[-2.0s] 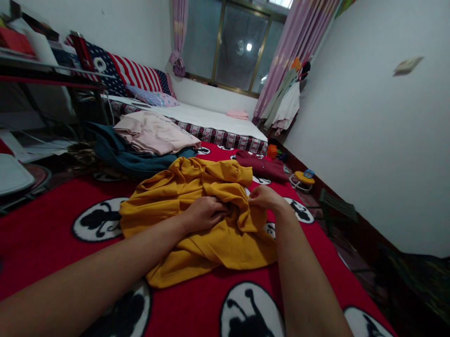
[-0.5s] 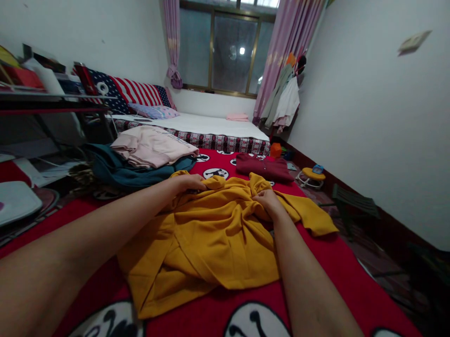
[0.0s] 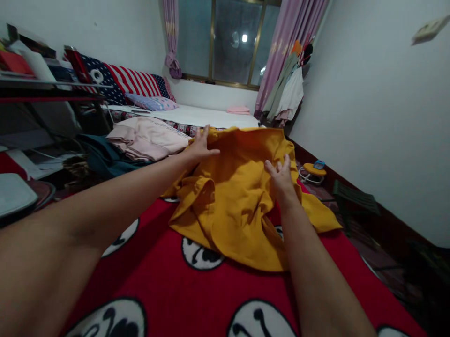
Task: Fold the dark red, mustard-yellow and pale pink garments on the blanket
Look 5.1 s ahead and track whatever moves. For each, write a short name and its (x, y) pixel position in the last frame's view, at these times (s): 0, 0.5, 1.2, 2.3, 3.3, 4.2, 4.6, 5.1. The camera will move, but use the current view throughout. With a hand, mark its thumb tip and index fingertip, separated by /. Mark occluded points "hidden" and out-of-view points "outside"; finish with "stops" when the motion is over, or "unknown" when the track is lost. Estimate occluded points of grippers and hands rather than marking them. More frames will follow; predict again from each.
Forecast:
mustard-yellow long-sleeved top: (239, 195) (228, 199) (226, 200) (226, 250) (224, 229) (216, 236) (223, 230) (227, 222)
left hand: (221, 154)/(217, 130) (175, 203)/(187, 202) (149, 209)/(174, 207) (127, 298)/(128, 317) (213, 168)/(213, 164) unknown
right hand: (266, 160)/(281, 152) (243, 186)/(241, 185) (292, 256)/(270, 234) (338, 310)/(336, 324) (242, 208)/(242, 197) (230, 225)/(226, 223) (237, 219)/(232, 218) (235, 219)/(229, 220)

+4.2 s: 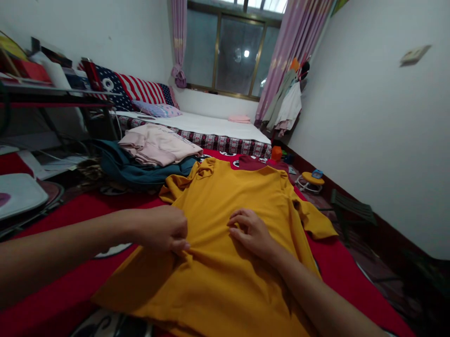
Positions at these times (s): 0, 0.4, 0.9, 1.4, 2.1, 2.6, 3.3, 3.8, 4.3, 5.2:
mustard-yellow long-sleeved top: (218, 239) (224, 233) (228, 226) (229, 221) (237, 229) (223, 230) (219, 225) (220, 227) (225, 229) (224, 234)
right hand: (232, 229)/(228, 226) (238, 222)/(233, 221) (236, 222)/(231, 223) (239, 220)/(234, 218) (280, 198)/(277, 191) (229, 201)/(231, 191) (233, 201)/(231, 196) (236, 199)/(233, 196) (238, 194)/(235, 193) (232, 181)/(234, 184)

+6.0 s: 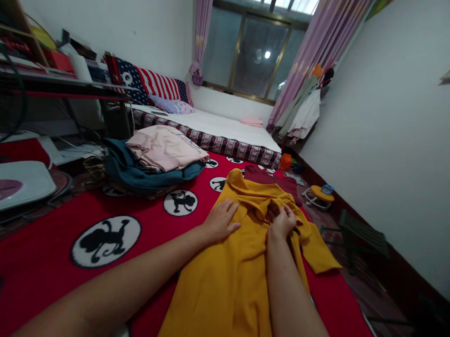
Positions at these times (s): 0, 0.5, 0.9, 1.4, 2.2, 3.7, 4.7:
mustard-yellow long-sleeved top: (247, 251) (243, 241) (247, 244) (239, 256) (247, 252) (237, 256) (246, 255)
left hand: (241, 222)/(241, 206) (241, 225)/(244, 209) (244, 226)/(241, 210) (217, 192)/(221, 189) (237, 224)/(240, 209) (222, 195)/(225, 192) (227, 205)/(231, 204)
right hand: (283, 206)/(286, 205) (221, 192)/(215, 185) (232, 187)/(235, 181) (220, 250)/(216, 232) (249, 277)/(234, 276) (354, 182)/(344, 170) (265, 231)/(274, 233)

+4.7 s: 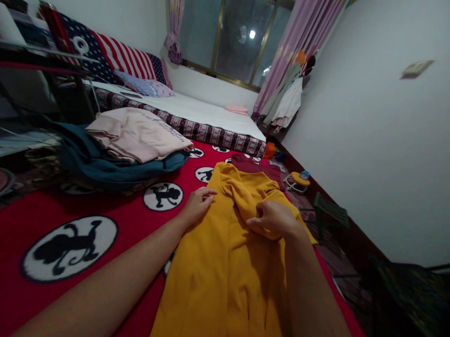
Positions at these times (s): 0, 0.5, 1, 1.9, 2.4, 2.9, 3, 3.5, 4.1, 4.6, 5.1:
left hand: (215, 197)/(219, 195) (216, 198)/(220, 195) (215, 199)/(220, 198) (225, 202)/(223, 200) (224, 202)/(223, 206) (212, 199)/(220, 187) (220, 191)/(226, 181) (235, 175)/(233, 172) (220, 188)/(222, 180) (202, 214)/(204, 207) (194, 228)/(199, 228)
right hand: (253, 218)/(261, 220) (254, 209)/(255, 187) (282, 208)/(276, 207) (245, 195)/(244, 190) (238, 192)/(235, 182) (235, 199)/(236, 194) (235, 200)/(236, 194) (244, 201)/(236, 196) (256, 198)/(254, 192) (243, 197)/(242, 196) (225, 268)/(226, 254)

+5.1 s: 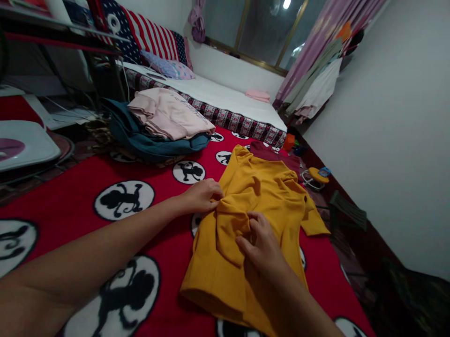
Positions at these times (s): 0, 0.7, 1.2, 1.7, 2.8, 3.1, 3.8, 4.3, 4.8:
mustard-yellow long-sleeved top: (247, 220) (254, 222) (252, 221) (252, 221) (250, 220) (248, 218) (251, 217) (251, 210) (250, 214)
left hand: (215, 201)/(220, 203) (221, 221)/(235, 226) (227, 226)/(233, 213) (229, 234)/(238, 230) (245, 207)/(246, 191) stops
right hand: (242, 237)/(243, 226) (246, 334)/(228, 305) (266, 194)/(267, 191) (261, 204)/(261, 198) (255, 186)/(252, 185) (261, 186)/(259, 187) (252, 170)/(249, 171) (234, 162)/(237, 154) (230, 154)/(238, 148)

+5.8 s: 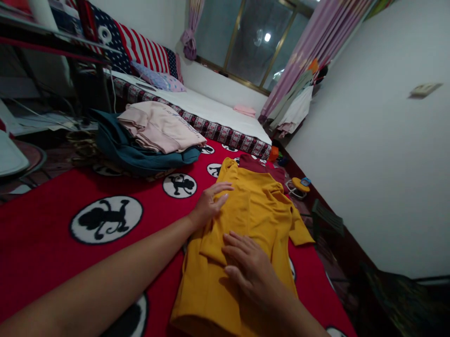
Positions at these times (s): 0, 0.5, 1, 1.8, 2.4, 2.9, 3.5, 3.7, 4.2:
mustard-yellow long-sleeved top: (246, 227) (248, 239) (246, 238) (240, 241) (239, 238) (234, 237) (233, 233) (236, 230) (235, 228)
left hand: (229, 196)/(235, 191) (235, 226)/(241, 215) (235, 227)/(240, 216) (219, 199)/(225, 186) (221, 190)/(222, 187) (214, 151)/(220, 150) (240, 201)/(243, 200) (232, 197)/(241, 192) (230, 189)/(234, 191)
right hand: (228, 266)/(221, 254) (299, 229)/(308, 226) (329, 198)/(325, 200) (284, 246)/(285, 234) (285, 271)/(285, 252) (257, 287)/(251, 257) (273, 215)/(269, 211) (290, 202)/(282, 185) (276, 180)/(273, 178)

